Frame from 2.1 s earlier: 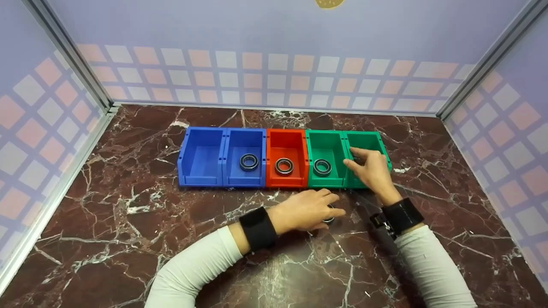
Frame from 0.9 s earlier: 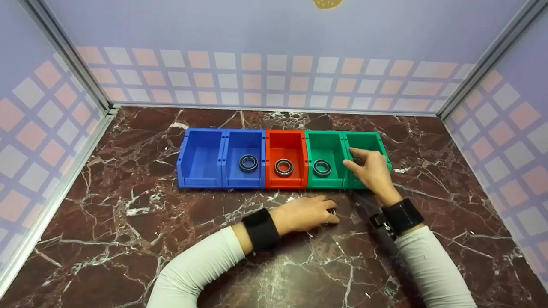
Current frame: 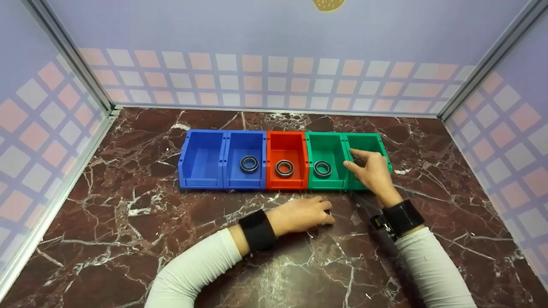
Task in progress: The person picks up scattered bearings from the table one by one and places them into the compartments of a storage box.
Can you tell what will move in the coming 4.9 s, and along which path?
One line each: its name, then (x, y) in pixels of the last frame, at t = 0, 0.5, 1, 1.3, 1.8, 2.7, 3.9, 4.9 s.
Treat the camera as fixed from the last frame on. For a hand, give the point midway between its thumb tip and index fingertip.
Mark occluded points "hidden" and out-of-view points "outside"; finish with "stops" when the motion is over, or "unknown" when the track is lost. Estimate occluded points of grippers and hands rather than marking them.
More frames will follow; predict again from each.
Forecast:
black and silver ring bearing: (326, 214) (316, 211) (300, 206) (292, 202) (274, 198) (259, 192) (228, 173) (214, 153)
left hand: (322, 220) (314, 217) (298, 209) (291, 207) (272, 203) (257, 198) (232, 180) (219, 156)

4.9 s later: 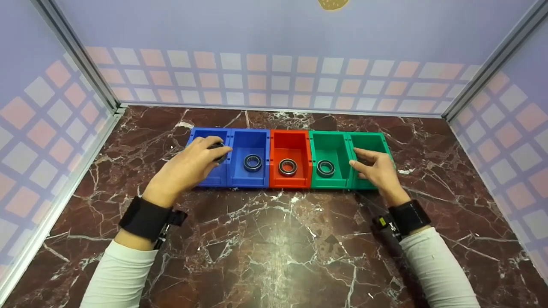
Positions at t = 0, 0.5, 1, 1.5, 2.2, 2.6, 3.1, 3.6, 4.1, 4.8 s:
black and silver ring bearing: (218, 151) (213, 142) (210, 144) (212, 149) (213, 154) (214, 157) (216, 160) (216, 163) stops
left hand: (223, 154) (218, 145) (215, 145) (215, 147) (216, 151) (216, 154) (215, 159) (214, 160) stops

